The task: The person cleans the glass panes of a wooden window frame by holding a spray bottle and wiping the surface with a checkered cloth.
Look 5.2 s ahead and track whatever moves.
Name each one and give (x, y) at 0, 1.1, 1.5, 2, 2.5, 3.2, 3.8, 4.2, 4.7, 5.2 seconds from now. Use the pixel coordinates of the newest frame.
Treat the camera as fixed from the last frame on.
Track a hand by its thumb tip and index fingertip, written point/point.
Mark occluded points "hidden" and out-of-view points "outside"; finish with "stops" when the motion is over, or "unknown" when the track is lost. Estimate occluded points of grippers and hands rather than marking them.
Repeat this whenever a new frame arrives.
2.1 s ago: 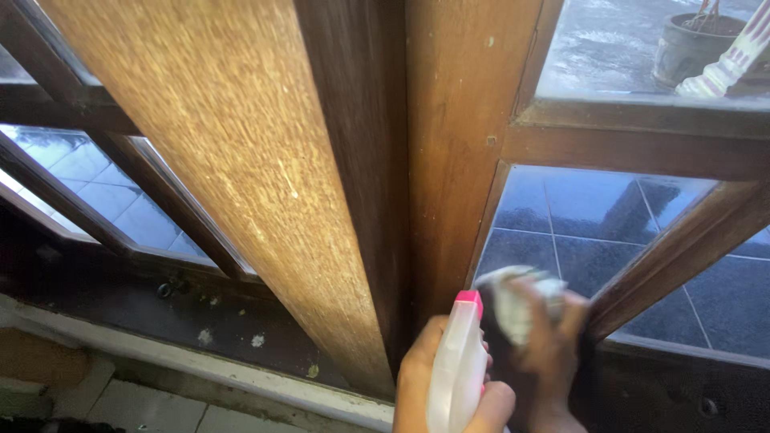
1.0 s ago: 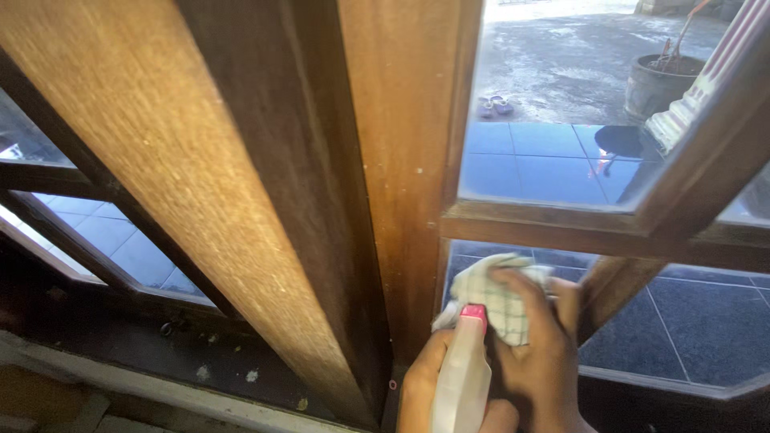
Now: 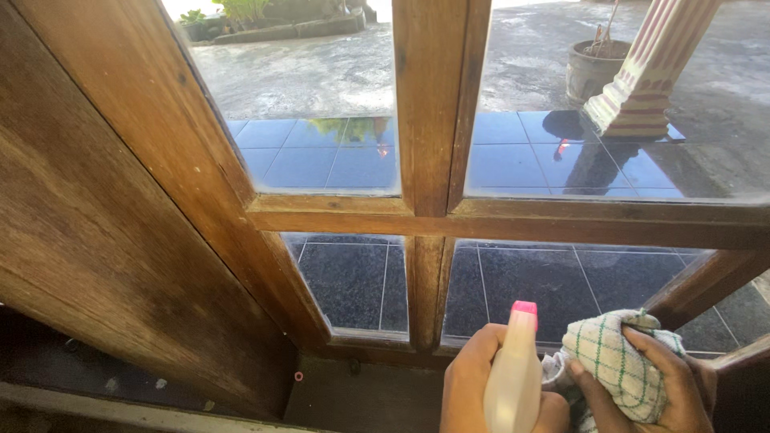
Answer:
white spray bottle with pink nozzle: (515, 375) (459, 369) (458, 378) (458, 383) (459, 386) (456, 374) (453, 387) (477, 403) outside (651, 415)
green and white checkered cloth: (616, 361) (567, 301) (619, 329) (566, 351) (515, 348) (559, 343) (569, 318) (545, 311) (598, 380) (688, 358)
left hand: (542, 389)/(528, 353) (487, 392)/(474, 354) (489, 400)/(473, 360) (491, 406)/(473, 367) (486, 407)/(476, 371) (494, 387)/(480, 343) (496, 406)/(482, 365) (523, 423)/(502, 358) outside/(574, 376) outside/(687, 376)
right hand: (582, 375)/(628, 338) (548, 298)/(609, 282) (584, 318)/(644, 300) (535, 358)/(567, 322) (501, 376)/(515, 329) (546, 330)/(592, 305) (551, 315)/(588, 276) (512, 315)/(559, 276) (650, 342)/(578, 325) (663, 387)/(664, 319)

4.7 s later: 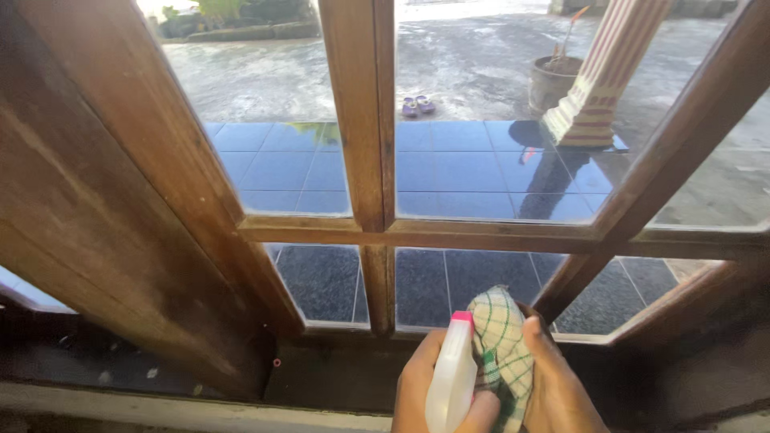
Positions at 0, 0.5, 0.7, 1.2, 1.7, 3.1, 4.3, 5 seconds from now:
white spray bottle with pink nozzle: (452, 379) (519, 363) (557, 355) (602, 324) (604, 323) (530, 332) (524, 322) (642, 308)
green and white checkered cloth: (502, 346) (569, 330) (595, 330) (649, 329) (644, 320) (576, 292) (561, 311) (651, 280)
left hand: (481, 388)/(475, 340) (552, 381)/(546, 337) (592, 376)/(575, 327) (637, 334)/(611, 300) (633, 330)/(617, 308) (558, 341)/(544, 311) (557, 330)/(538, 310) (692, 322)/(659, 287)
right hand: (533, 317)/(494, 308) (548, 351)/(559, 302) (572, 343)/(584, 307) (635, 347)/(660, 312) (628, 336)/(661, 304) (560, 297)/(595, 275) (547, 315)/(577, 293) (635, 285)/(669, 253)

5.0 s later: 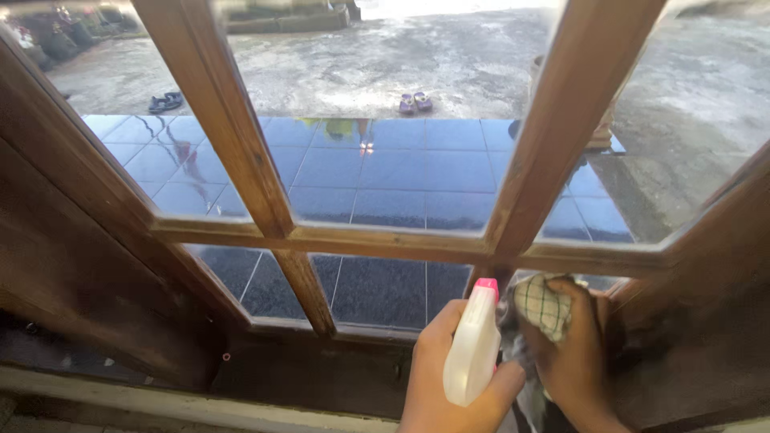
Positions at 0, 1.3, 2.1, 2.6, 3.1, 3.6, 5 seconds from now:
white spray bottle with pink nozzle: (473, 346) (513, 317) (484, 283) (511, 274) (493, 282) (468, 284) (454, 270)
green and white checkered cloth: (539, 310) (647, 304) (595, 258) (616, 262) (598, 241) (596, 236) (543, 296)
left hand: (510, 366)/(497, 326) (550, 338)/(545, 283) (514, 298)/(508, 247) (542, 290)/(531, 240) (533, 282)/(518, 256) (499, 298)/(496, 264) (493, 289)/(485, 253)
right hand: (526, 314)/(557, 283) (622, 301)/(688, 253) (570, 272)/(623, 243) (602, 269)/(658, 249) (569, 241)/(636, 224) (581, 233)/(638, 221) (531, 299)/(565, 262)

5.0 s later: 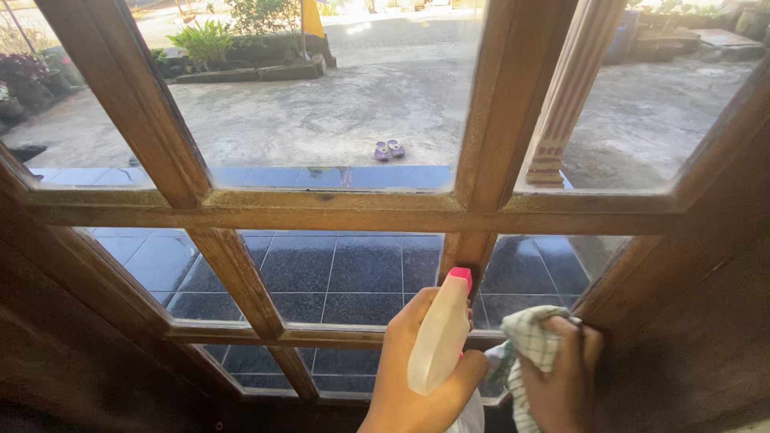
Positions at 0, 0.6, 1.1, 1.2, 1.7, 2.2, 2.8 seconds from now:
white spray bottle with pink nozzle: (440, 337) (406, 339) (429, 345) (431, 341) (398, 335) (357, 356) (298, 361)
green and white checkered cloth: (529, 349) (548, 313) (542, 308) (547, 306) (524, 321) (487, 304) (444, 291)
left hand: (480, 357)/(469, 318) (442, 359)/(436, 304) (462, 357)/(453, 302) (466, 354)/(455, 303) (419, 349)/(421, 309) (378, 372)/(379, 340) (318, 378)/(324, 333)
right hand: (518, 351)/(547, 314) (537, 310)/(581, 280) (522, 310)/(567, 278) (531, 307)/(582, 279) (512, 319)/(565, 297) (475, 295)/(534, 281) (435, 285)/(484, 271)

